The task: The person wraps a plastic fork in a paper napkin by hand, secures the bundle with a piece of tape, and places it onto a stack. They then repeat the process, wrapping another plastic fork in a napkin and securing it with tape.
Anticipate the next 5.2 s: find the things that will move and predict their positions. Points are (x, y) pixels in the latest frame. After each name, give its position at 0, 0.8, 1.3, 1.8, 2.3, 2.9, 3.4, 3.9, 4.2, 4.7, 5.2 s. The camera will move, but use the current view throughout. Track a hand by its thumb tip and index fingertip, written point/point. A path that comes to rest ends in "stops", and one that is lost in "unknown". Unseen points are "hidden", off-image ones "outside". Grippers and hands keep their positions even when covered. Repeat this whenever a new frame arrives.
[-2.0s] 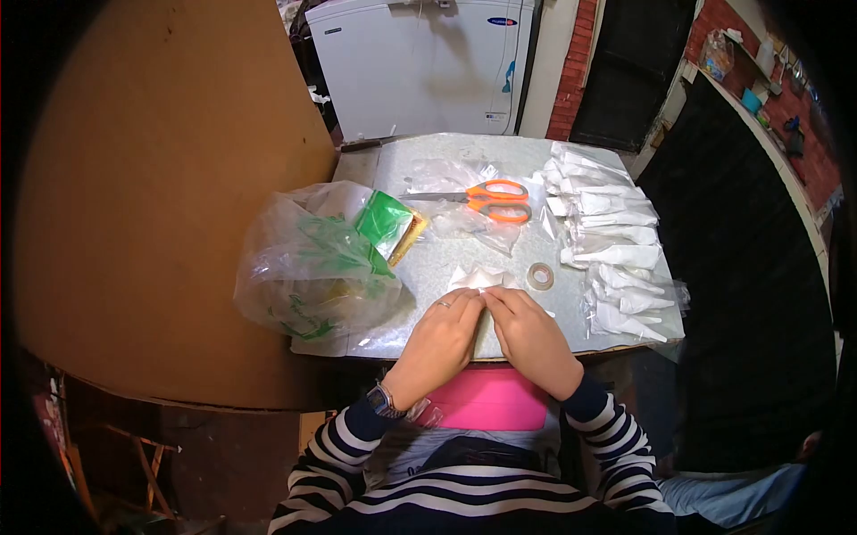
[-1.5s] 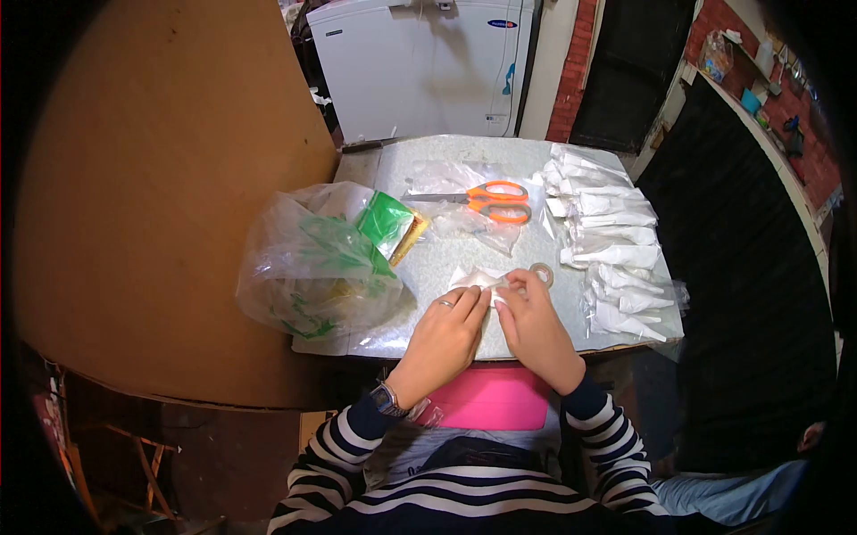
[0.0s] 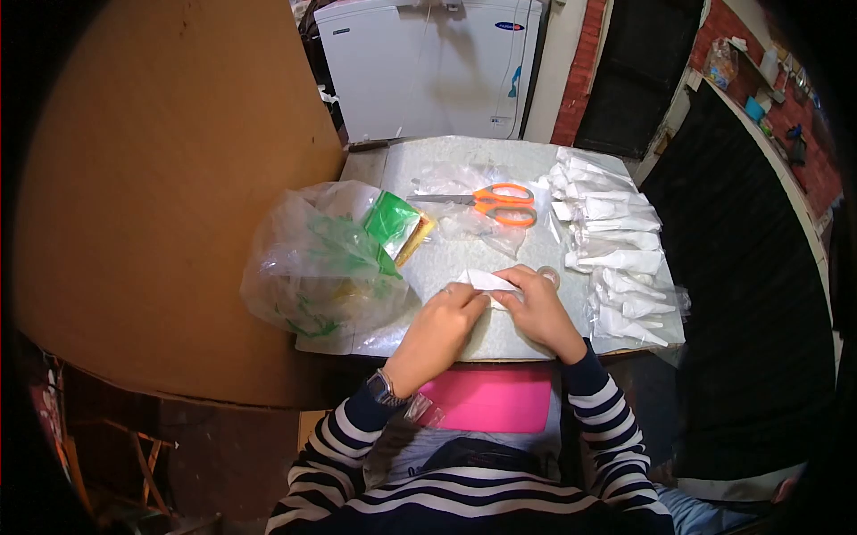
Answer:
white paper napkin wrapped around a plastic fork: (490, 284) (492, 298) (487, 312) (494, 320) (490, 322) (481, 309) (483, 288) (479, 282) (473, 290) (468, 290) (482, 281)
left hand: (471, 319)/(482, 293) (465, 298)/(482, 280) (464, 309)/(478, 301) (462, 323)/(475, 314) (453, 325)/(483, 309) (451, 315)/(457, 288) (475, 298)/(478, 305) (466, 301)/(469, 294) (462, 295)/(464, 279) (451, 290)/(447, 268) (471, 296)/(449, 249)
right hand: (496, 295)/(493, 280) (501, 296)/(492, 285) (506, 303)/(498, 301) (523, 289)/(508, 300) (499, 308)/(503, 300) (501, 314)/(502, 293) (504, 299)/(507, 274) (503, 304)/(507, 276) (498, 315)/(501, 288) (494, 320)/(497, 293) (506, 306)/(506, 285)

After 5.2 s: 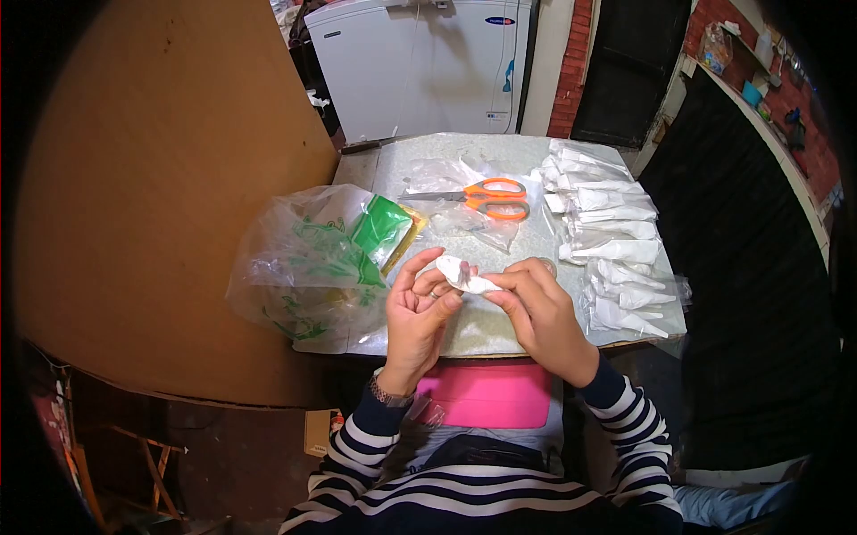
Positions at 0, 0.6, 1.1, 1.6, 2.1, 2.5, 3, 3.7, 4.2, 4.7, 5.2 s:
white paper napkin wrapped around a plastic fork: (469, 277) (463, 275) (463, 274) (468, 264) (478, 267) (477, 275) (476, 276) (468, 286) (470, 292) (465, 300) (474, 291)
left hand: (458, 292)/(435, 247) (458, 286)/(425, 247) (455, 280)/(417, 247) (457, 283)/(430, 249) (455, 273)/(443, 249) (449, 266)/(451, 252) (437, 275)/(437, 259) (435, 279)/(437, 257) (449, 288)/(440, 248) (458, 299)/(435, 257) (459, 293)/(432, 261)
right hand: (493, 301)/(492, 280) (484, 308)/(486, 286) (478, 307)/(482, 258) (483, 293)/(480, 255) (486, 297)/(482, 244) (486, 296)/(478, 270) (489, 296)/(491, 275) (480, 307)/(484, 283) (482, 310)/(483, 289) (486, 306)/(475, 282) (483, 304)/(483, 293)

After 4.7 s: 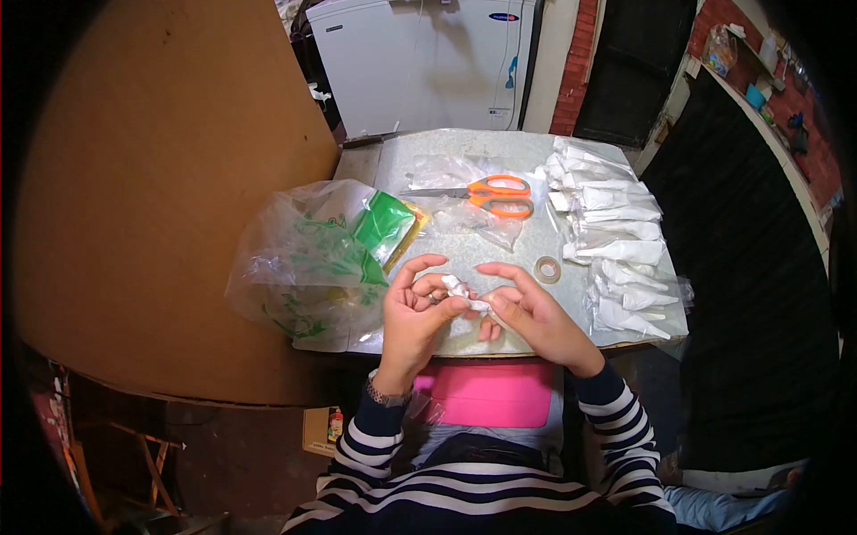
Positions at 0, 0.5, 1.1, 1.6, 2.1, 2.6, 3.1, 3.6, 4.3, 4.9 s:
white paper napkin wrapped around a plastic fork: (470, 300) (479, 291) (485, 297) (482, 322) (495, 324) (494, 308) (577, 141) (553, 169) (598, 156) (517, 203)
long clear plastic sleeve: hidden hidden hidden hidden hidden hidden hidden hidden (423, 228) (446, 251)
left hand: (463, 299)/(440, 255) (464, 293)/(436, 259) (469, 299)/(452, 252) (473, 311)/(463, 253) (477, 298)/(453, 261) (477, 292)/(452, 254) (447, 135)/(428, 108) (426, 240)/(421, 239) (422, 216)/(422, 214) (473, 155)/(470, 152)
right hand: (492, 306)/(480, 281) (488, 303)/(488, 292) (488, 308)/(479, 319) (490, 319)/(472, 336) (497, 296)/(474, 316) (494, 294)/(480, 293) (588, 93)/(556, 89) (553, 122)/(533, 129) (606, 115)/(582, 114) (498, 172)/(476, 186)

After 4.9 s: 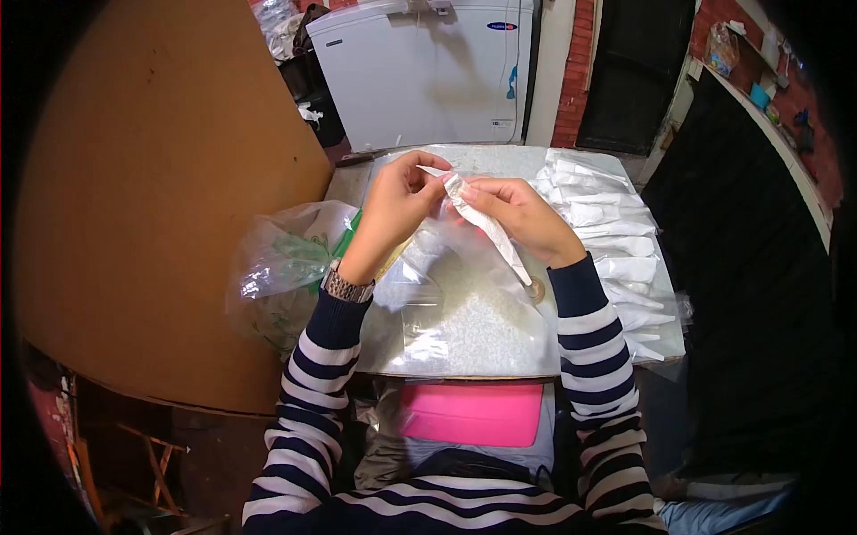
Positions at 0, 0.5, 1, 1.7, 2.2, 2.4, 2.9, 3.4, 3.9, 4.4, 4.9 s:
white paper napkin wrapped around a plastic fork: (487, 225) (484, 225) (489, 224) (485, 224) (459, 253) (454, 255) (451, 244) (469, 238) (466, 234) (475, 224) (476, 224)
long clear plastic sleeve: (418, 274) (418, 280) (414, 285) (419, 305) (407, 298) (405, 298) (405, 295) (397, 283) (404, 286) stops
left hand: (445, 176)/(444, 172) (442, 199)/(435, 182) (425, 200)/(420, 188) (439, 243)/(453, 230) (364, 227)/(367, 216) (363, 229)/(368, 221) (370, 222)/(378, 204) (376, 183)/(369, 166) (420, 193)/(416, 192) (431, 200)/(427, 200) (428, 203)/(434, 202)
right hand: (465, 194)/(447, 208) (464, 190)/(454, 207) (472, 186)/(460, 201) (472, 185)/(466, 198) (434, 232)/(438, 231) (431, 234)/(437, 231) (430, 228)/(432, 224) (439, 207)/(433, 211) (444, 200)/(425, 210) (459, 186)/(440, 197) (458, 187)/(438, 199)

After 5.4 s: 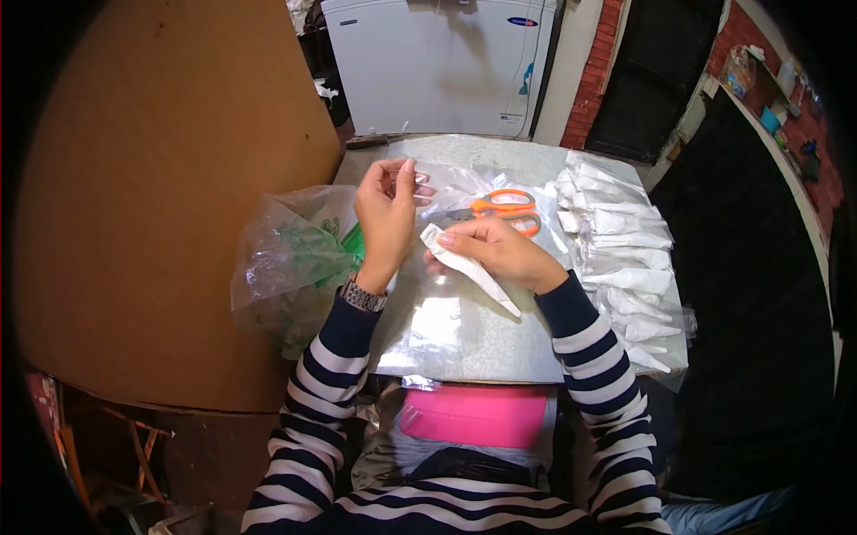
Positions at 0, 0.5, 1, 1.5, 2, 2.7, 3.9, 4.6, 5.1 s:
white paper napkin wrapped around a plastic fork: (470, 269) (528, 217) (512, 243) (507, 241) (544, 218) (534, 229) (523, 233) (529, 213) (528, 219)
long clear plastic sleeve: (426, 292) (438, 285) (433, 291) (431, 289) (432, 281) (439, 280) (435, 282) (437, 288) (437, 289)
left hand: (415, 164)/(411, 163) (463, 217)/(487, 180) (469, 203)/(477, 193) (441, 171)/(453, 164) (450, 186)/(447, 181) (475, 203)/(459, 191) (478, 214)/(459, 205) (474, 223)/(478, 217) (476, 227)/(480, 216)
right hand: (443, 239)/(428, 257) (514, 172)/(491, 178) (490, 194)/(472, 198) (483, 199)/(460, 205) (521, 177)/(502, 199) (509, 191)/(495, 203) (501, 197)/(488, 212) (518, 195)/(517, 217) (520, 207)/(525, 225)

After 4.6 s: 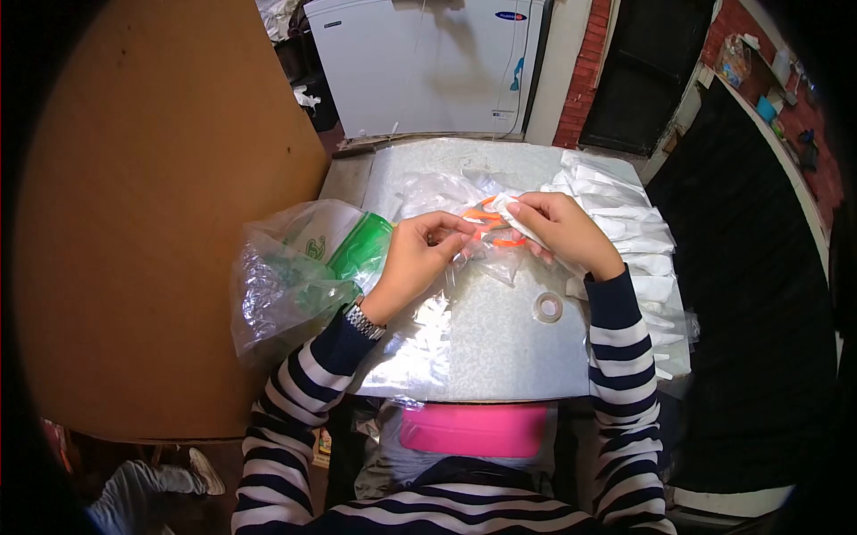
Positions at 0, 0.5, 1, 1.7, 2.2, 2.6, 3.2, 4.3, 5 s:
white paper napkin wrapped around a plastic fork: (524, 225) (523, 231) (518, 233) (520, 234) (515, 240) (510, 244) (508, 244) stops
left hand: (465, 237)/(469, 230) (467, 241)/(472, 229) (463, 240)/(468, 232) (469, 241)/(473, 225) (470, 244)/(474, 230) (476, 250)/(476, 235) stops
right hand: (511, 207)/(511, 228) (514, 219)/(519, 237) (510, 225)/(516, 242) (516, 228)/(523, 247) (509, 232)/(514, 251) (505, 237)/(514, 253) (500, 238)/(510, 254) (501, 236)/(509, 252) (498, 238)/(501, 248)

